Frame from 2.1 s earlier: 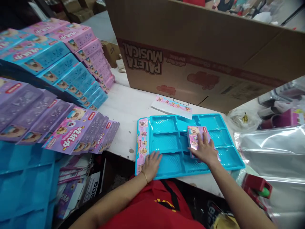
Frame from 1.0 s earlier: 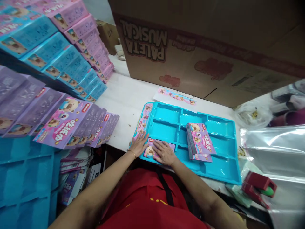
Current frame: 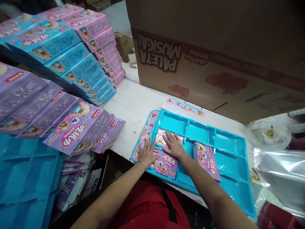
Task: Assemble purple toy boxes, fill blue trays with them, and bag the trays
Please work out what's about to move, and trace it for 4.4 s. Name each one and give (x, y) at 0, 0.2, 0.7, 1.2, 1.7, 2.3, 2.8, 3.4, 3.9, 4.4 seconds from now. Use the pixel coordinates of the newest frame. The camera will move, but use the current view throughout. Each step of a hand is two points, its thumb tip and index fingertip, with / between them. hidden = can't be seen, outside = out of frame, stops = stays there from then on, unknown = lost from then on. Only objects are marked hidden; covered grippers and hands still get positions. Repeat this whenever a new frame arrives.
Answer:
purple toy box: (207, 161) (207, 161) (185, 134) (168, 128) stops
blue toy box: (45, 41) (45, 41) (45, 41) (45, 41) (45, 41) (39, 43) (41, 31) (158, 142) (191, 163) (197, 184)
blue toy box: (66, 59) (66, 59) (66, 59) (66, 59) (66, 59) (58, 61) (72, 61) (153, 143) (162, 146) (161, 136)
blue toy box: (79, 70) (79, 70) (79, 70) (79, 70) (79, 70) (67, 72) (81, 74) (149, 146) (156, 150) (151, 139)
left hand: (157, 155)/(155, 141) (158, 154)/(155, 141) (158, 149)/(158, 138) (157, 154)/(157, 141) (56, 93)/(55, 72) (11, 51)/(23, 53) (5, 40)/(28, 50) (159, 146)/(154, 135) (176, 169)/(174, 155) (165, 176)/(167, 163)
right hand: (163, 147)/(162, 135) (174, 147)/(180, 135) (191, 148)/(187, 132) (174, 137)/(168, 127) (143, 115)/(141, 112) (79, 53)/(87, 59) (93, 52)/(100, 54) (164, 125)/(162, 121) (186, 167)/(187, 141) (199, 194)/(192, 176)

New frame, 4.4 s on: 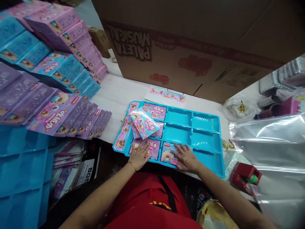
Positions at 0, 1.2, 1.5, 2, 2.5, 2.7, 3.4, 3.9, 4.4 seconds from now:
blue toy box: (174, 155) (163, 160) stops
blue toy box: (144, 122) (172, 137) (168, 137) stops
blue toy box: (140, 129) (140, 129) (140, 129) (151, 125) (172, 123) (174, 124) hidden hidden hidden
pink toy box: (53, 18) (53, 18) (53, 18) (53, 18) (53, 18) (53, 18) (53, 18) (52, 26) (51, 25)
left hand: (149, 155)/(151, 144) (141, 156)/(143, 145) (139, 157)/(142, 146) (137, 157)/(140, 147) (137, 159)/(141, 147) (137, 160)/(141, 147) (3, 4)/(15, 17) (28, 26)/(35, 35) (27, 25)/(35, 36)
right hand: (179, 165)/(173, 151) (173, 145)/(169, 132) (157, 142)/(157, 130) (154, 139)/(149, 121) (176, 131)/(168, 122) (169, 129)/(164, 122) (105, 75)/(111, 76) unknown

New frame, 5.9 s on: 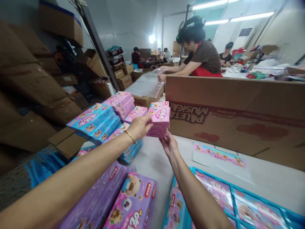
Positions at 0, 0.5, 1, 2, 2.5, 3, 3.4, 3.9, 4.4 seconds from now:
pink toy box: (159, 113) (251, 223) outside hidden hidden outside stops
pink toy box: (158, 125) outside (256, 226) (245, 212) outside outside outside outside outside
pink toy box: (158, 132) outside outside outside outside outside outside (240, 214) outside
left hand: (153, 125)/(153, 123) outside outside outside unknown
right hand: (167, 134)/(167, 131) outside outside outside/(242, 200) unknown

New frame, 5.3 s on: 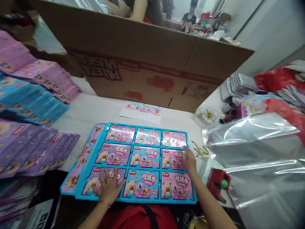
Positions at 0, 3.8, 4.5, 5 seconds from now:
blue plastic tray: (138, 160) (175, 139) stops
clear plastic bag: (253, 149) (255, 152) (252, 149) (240, 140)
left hand: (126, 176)/(118, 166) (170, 151)/(170, 142) unknown
right hand: (184, 153)/(184, 148) (241, 137)/(249, 137) (247, 140)/(243, 141) (262, 148)/(260, 151)

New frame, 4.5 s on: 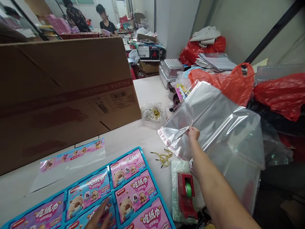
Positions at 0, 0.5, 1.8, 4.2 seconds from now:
clear plastic bag: (203, 124) (191, 122) (193, 121) hidden
right hand: (190, 125)/(188, 127) (199, 130)/(200, 132) (193, 131)/(193, 133) unknown

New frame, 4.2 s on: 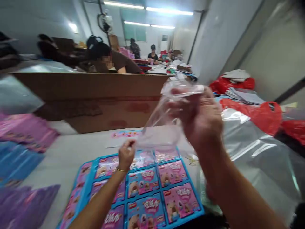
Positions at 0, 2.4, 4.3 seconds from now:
clear plastic bag: (164, 118) (123, 173) (120, 132)
left hand: (138, 141)/(138, 141) outside (139, 212)/(136, 185)
right hand: (194, 94)/(180, 94) (132, 203)/(133, 189) (149, 192)/(154, 186)

